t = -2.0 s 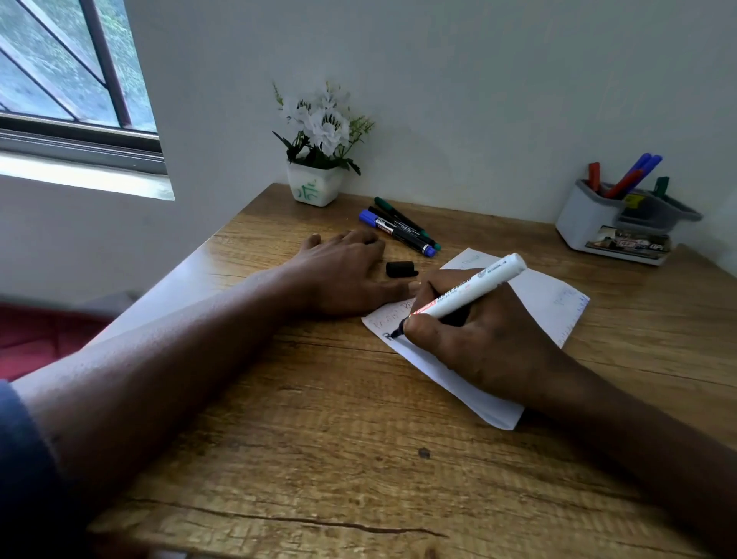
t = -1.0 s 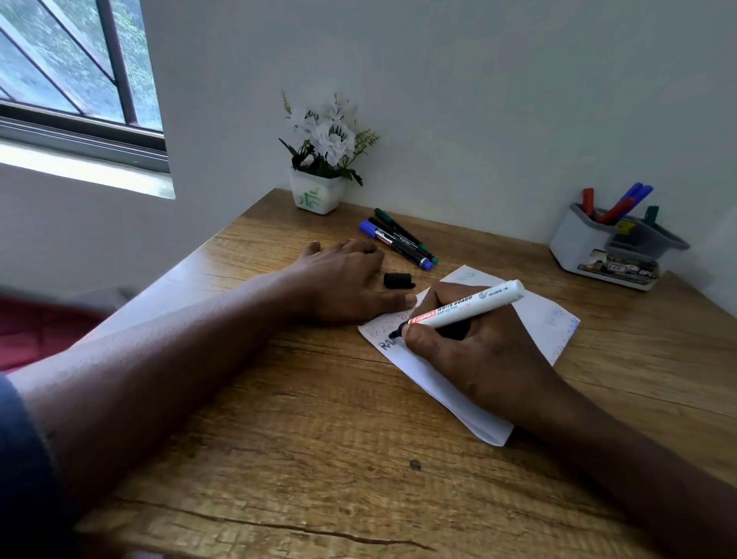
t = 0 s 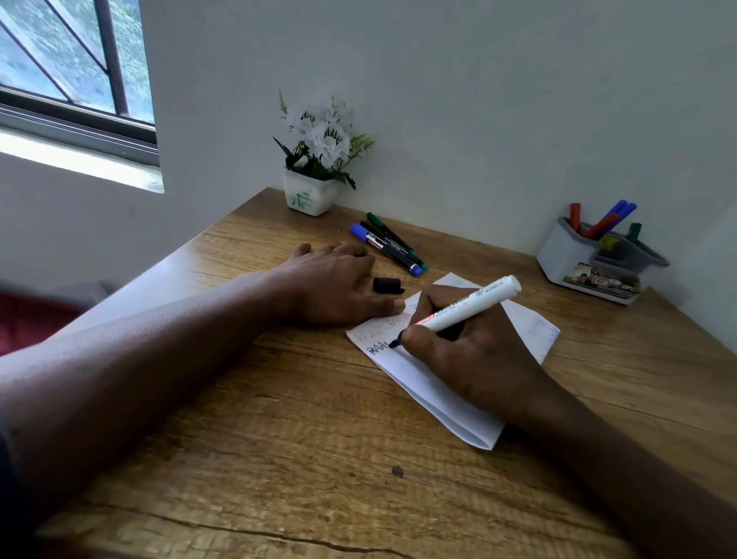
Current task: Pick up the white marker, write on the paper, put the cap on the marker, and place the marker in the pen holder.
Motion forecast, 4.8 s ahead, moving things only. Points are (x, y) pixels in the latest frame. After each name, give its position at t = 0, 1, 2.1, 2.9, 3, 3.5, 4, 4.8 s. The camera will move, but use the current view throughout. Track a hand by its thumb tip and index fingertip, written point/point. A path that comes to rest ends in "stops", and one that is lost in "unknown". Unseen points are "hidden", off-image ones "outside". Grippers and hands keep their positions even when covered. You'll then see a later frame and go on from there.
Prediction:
white whiteboard marker: (459, 310) (468, 304) (525, 282) (533, 277) (525, 280) (523, 277) (523, 260) outside
short thick black marker cap: (388, 286) (388, 286) (397, 287) (438, 262) (445, 270) (452, 267) (486, 218) outside
left hand: (402, 300)/(374, 258) (402, 300)/(373, 262) (401, 279)/(398, 254) (435, 266)/(447, 258) (437, 275)/(450, 263) (441, 265)/(439, 268) (440, 282)/(423, 268) (435, 306)/(436, 286)
right hand: (393, 326)/(415, 336) (408, 313)/(421, 325) (460, 285)/(452, 286) (497, 264)/(478, 271) (487, 267)/(470, 273) (481, 257)/(474, 274) (537, 227)/(486, 225) outside

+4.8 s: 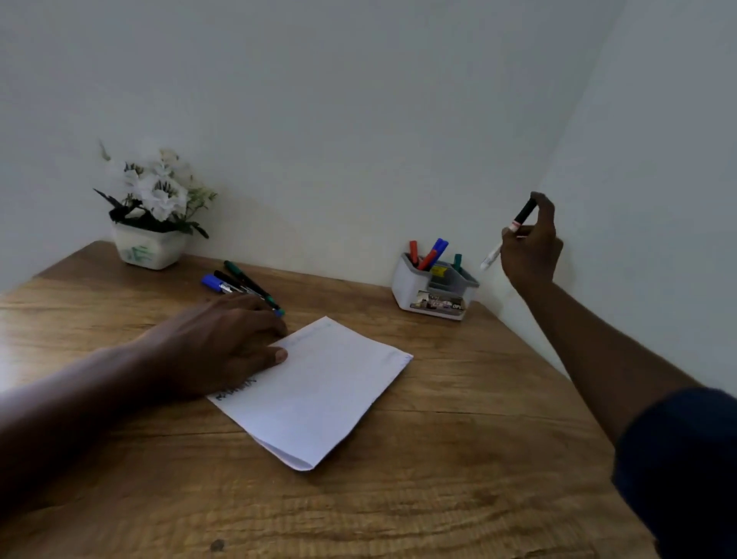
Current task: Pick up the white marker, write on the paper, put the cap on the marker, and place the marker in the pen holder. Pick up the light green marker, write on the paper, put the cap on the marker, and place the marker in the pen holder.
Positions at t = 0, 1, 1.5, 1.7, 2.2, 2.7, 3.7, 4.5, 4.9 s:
white whiteboard marker: (504, 240) (472, 263) (459, 273) stops
short thick black marker cap: (526, 210) (480, 245) (462, 259) stops
slim green marker with dark barrel: (252, 285) (252, 285) (252, 285) (252, 284) (255, 245) (308, 319) (310, 337) (313, 336) (311, 358)
green marker cap: (234, 270) (234, 270) (234, 270) (230, 267) (232, 222) (268, 301) (269, 322) (245, 335) (245, 335)
folded white paper: (313, 388) (313, 388) (308, 436) stops
left hand: (283, 351)/(291, 329) (281, 360)/(290, 325) (283, 383)/(275, 325) (289, 382)/(276, 325) (293, 379)/(278, 318) (266, 308)/(273, 299) (255, 321)/(263, 311) (252, 344)/(230, 307) (253, 365)/(224, 305)
right hand: (512, 232)/(532, 197) (443, 266)/(448, 234) (259, 264)/(257, 264) (254, 277)/(257, 275) (252, 249)/(256, 248) (306, 327)/(294, 316) (286, 327)/(304, 349) (301, 334)/(285, 315) (298, 330)/(274, 316)

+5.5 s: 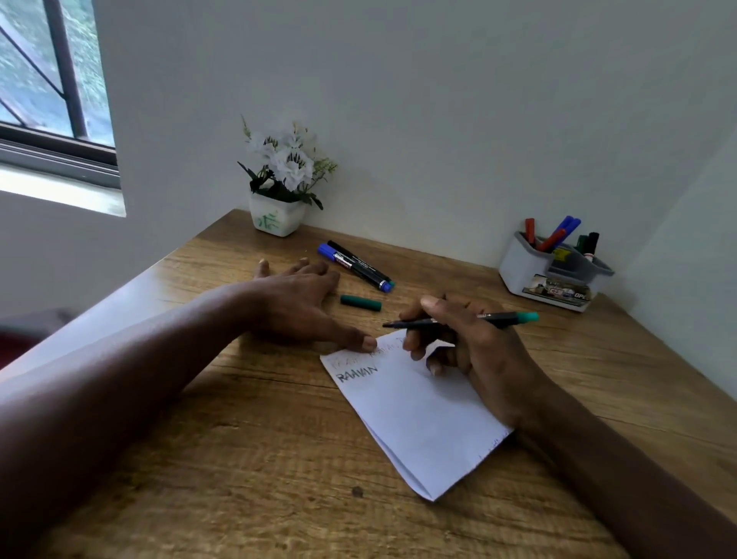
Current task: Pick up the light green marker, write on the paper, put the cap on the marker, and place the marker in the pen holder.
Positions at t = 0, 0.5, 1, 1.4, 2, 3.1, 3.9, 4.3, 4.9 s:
slim green marker with dark barrel: (463, 322) (443, 318) (443, 318) (449, 316) (457, 314) (465, 312) (465, 312) (459, 313) (501, 294)
left hand: (369, 342)/(338, 279) (369, 342)/(340, 279) (371, 341)/(341, 281) (368, 340)/(343, 279) (370, 340)/(344, 278) (371, 340)/(344, 278) (370, 340)/(345, 279) (369, 339)/(343, 276) (369, 299)/(377, 270)
right hand: (421, 297)/(402, 317) (393, 339)/(398, 349) (392, 335)/(400, 350) (394, 332)/(411, 349) (403, 325)/(416, 342) (415, 321)/(421, 341) (414, 322)/(419, 339) (409, 325)/(416, 342) (454, 289)/(432, 286)

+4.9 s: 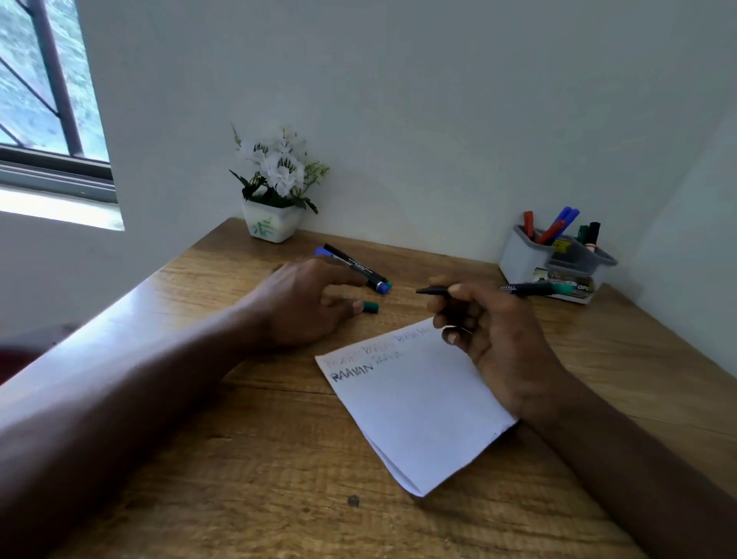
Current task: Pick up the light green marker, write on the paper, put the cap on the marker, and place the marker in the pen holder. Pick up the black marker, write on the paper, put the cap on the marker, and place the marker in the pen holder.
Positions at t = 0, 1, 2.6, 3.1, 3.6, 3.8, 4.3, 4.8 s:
slim green marker with dark barrel: (495, 290) (479, 288) (592, 243) (629, 210) (598, 247) stops
green marker cap: (362, 307) (388, 288) (625, 201) (658, 177) (605, 228) stops
left hand: (364, 302)/(372, 272) (384, 294)/(388, 286) (391, 330)/(389, 295) unknown
right hand: (449, 287)/(426, 285) (449, 282)/(438, 287) (592, 229)/(631, 201) (635, 207)/(671, 153) (600, 249)/(616, 204) (624, 222)/(642, 173) (380, 245)/(373, 242) (338, 258)/(344, 255)

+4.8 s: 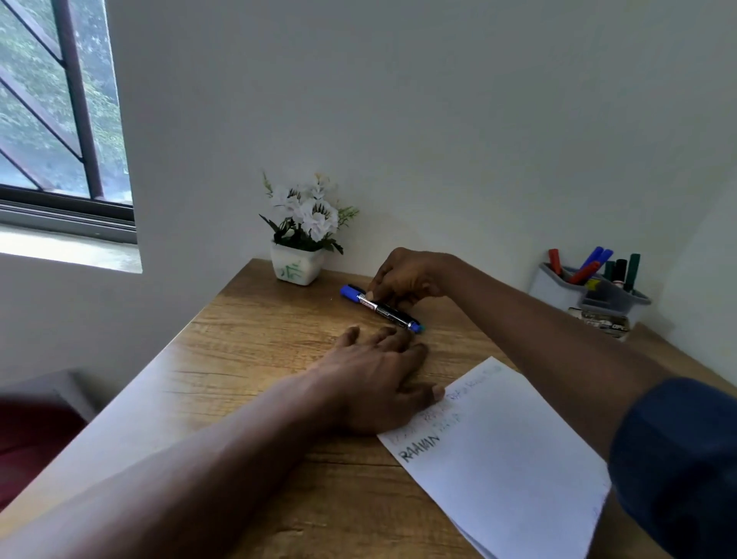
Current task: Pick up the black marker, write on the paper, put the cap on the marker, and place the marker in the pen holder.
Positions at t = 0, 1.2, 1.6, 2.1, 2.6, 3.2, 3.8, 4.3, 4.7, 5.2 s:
slim black marker with teal end: (383, 305) (491, 372) (496, 370) (504, 371) (507, 380) (550, 388) (521, 371) (521, 372) (528, 370) (529, 368)
slim black marker cap: (358, 289) (453, 355) (452, 353) (411, 358) (407, 364) stops
folded white paper: (502, 459) (502, 459) (502, 459) (502, 459) (502, 459) (498, 481) stops
left hand: (440, 389)/(430, 340) (447, 362)/(457, 351) (446, 360)/(452, 345) (402, 361)/(405, 346) (447, 391)/(384, 324) (427, 408)/(384, 331) stops
right hand: (370, 301)/(374, 297) (474, 365)/(454, 347) (476, 361)/(458, 334) (486, 363)/(472, 325) (508, 355)/(474, 342) (475, 382)/(465, 392) (461, 397)/(475, 408) (462, 395)/(475, 407) (465, 393)/(486, 409) (468, 389)/(482, 405)

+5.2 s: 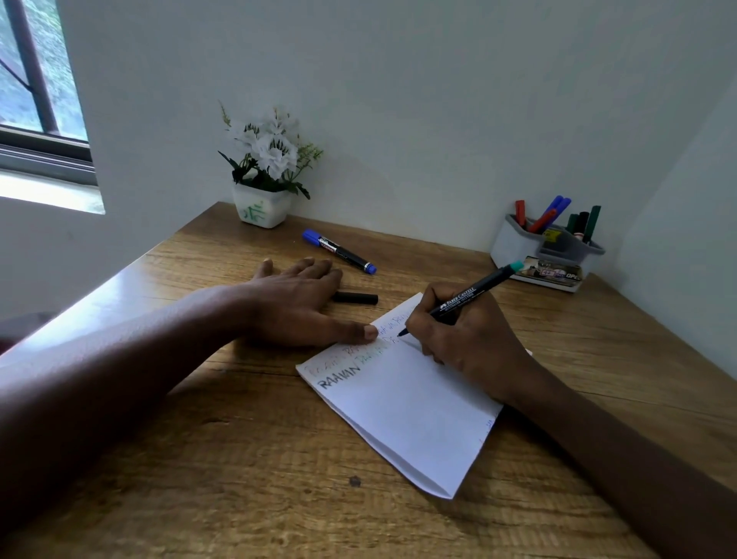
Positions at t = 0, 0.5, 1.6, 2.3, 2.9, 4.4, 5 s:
slim black marker with teal end: (462, 297) (461, 299) (469, 295) (488, 290) (495, 280) (464, 283) (489, 258)
slim black marker cap: (356, 297) (356, 297) (356, 297) (356, 297) (382, 269) (401, 285) (519, 212)
left hand: (370, 332)/(343, 272) (370, 332)/(343, 273) (368, 331)/(343, 271) (373, 316)/(353, 272) (374, 277)/(382, 270) (396, 284)/(396, 283) (388, 323)/(385, 281)
right hand: (406, 317)/(416, 331) (403, 319)/(412, 332) (411, 311)/(419, 323) (431, 289)/(426, 290) (457, 270)/(452, 272) (433, 268)/(409, 277) (484, 239)/(485, 214)

